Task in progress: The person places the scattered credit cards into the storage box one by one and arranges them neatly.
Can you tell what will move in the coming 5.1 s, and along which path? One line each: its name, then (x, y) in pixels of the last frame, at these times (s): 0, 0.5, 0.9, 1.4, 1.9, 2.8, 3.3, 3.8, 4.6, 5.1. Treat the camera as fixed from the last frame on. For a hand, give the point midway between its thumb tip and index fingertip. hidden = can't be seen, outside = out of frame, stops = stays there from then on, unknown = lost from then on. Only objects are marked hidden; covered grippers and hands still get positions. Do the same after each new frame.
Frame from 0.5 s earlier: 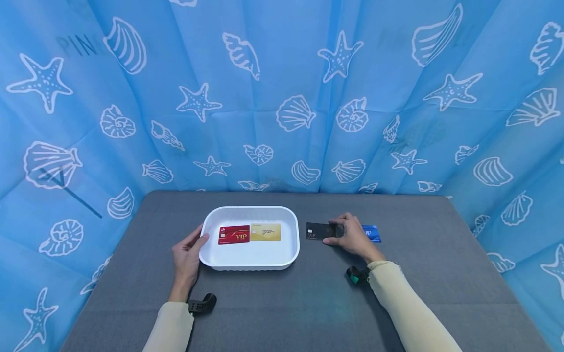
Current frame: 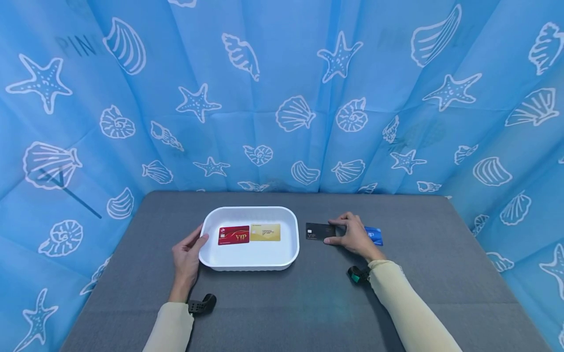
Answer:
black VIP card: (321, 232) (321, 231) (321, 231) (320, 231) (319, 231) (319, 232) (320, 230) (320, 225) (286, 225) (255, 224)
right hand: (333, 230) (334, 230) (333, 231) (333, 231) (332, 230) (333, 229) (334, 227) (335, 221) (302, 220) (271, 219)

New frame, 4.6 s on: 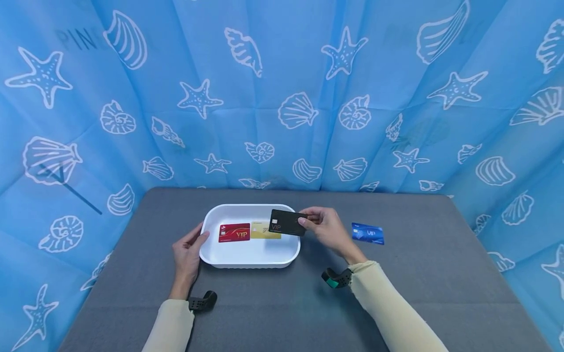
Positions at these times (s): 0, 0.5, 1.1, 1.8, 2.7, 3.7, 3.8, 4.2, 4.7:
black VIP card: (287, 223) (256, 222) (239, 226) (236, 236) (230, 251) stops
right hand: (304, 218) (272, 217) (253, 220) (249, 231) (245, 243) stops

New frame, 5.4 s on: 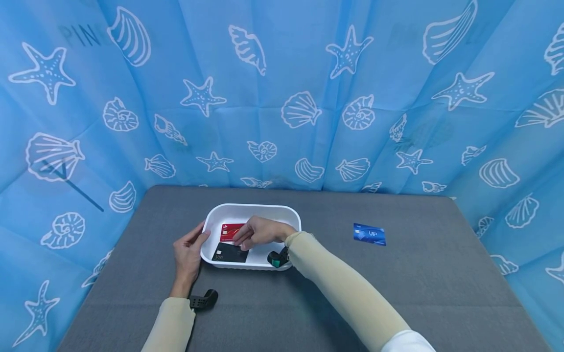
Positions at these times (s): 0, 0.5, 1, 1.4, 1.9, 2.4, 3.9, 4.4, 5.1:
right hand: (242, 246) (242, 245) (250, 250) (251, 251) (252, 250) (248, 246) (246, 241) (259, 233) (303, 227)

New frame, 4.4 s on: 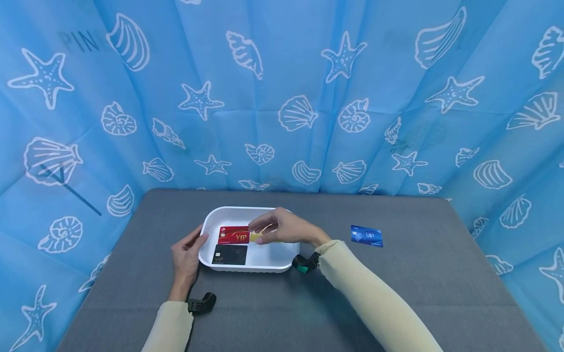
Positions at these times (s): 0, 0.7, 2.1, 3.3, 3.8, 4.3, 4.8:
right hand: (257, 235) (301, 229) (371, 229) (377, 235) stops

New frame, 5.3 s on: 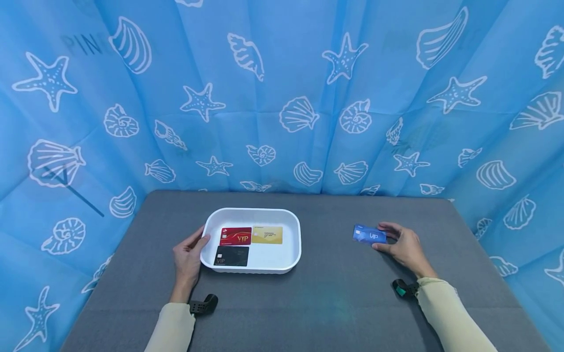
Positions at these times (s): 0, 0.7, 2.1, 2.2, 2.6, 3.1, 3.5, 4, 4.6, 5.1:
blue VIP card: (370, 235) (370, 234) (368, 233) (366, 232) (351, 230) (323, 228) (300, 225) (277, 223) (263, 227) (260, 232)
right hand: (382, 235) (383, 235) (383, 231) (381, 229) (366, 227) (339, 224) (315, 221) (292, 218) (277, 221) (272, 226)

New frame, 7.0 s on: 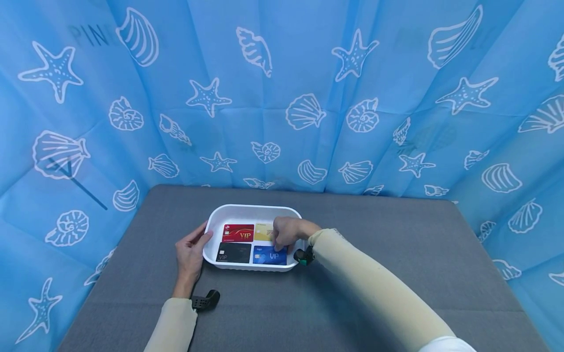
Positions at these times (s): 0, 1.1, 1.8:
right hand: (279, 246) (280, 244) (292, 230)

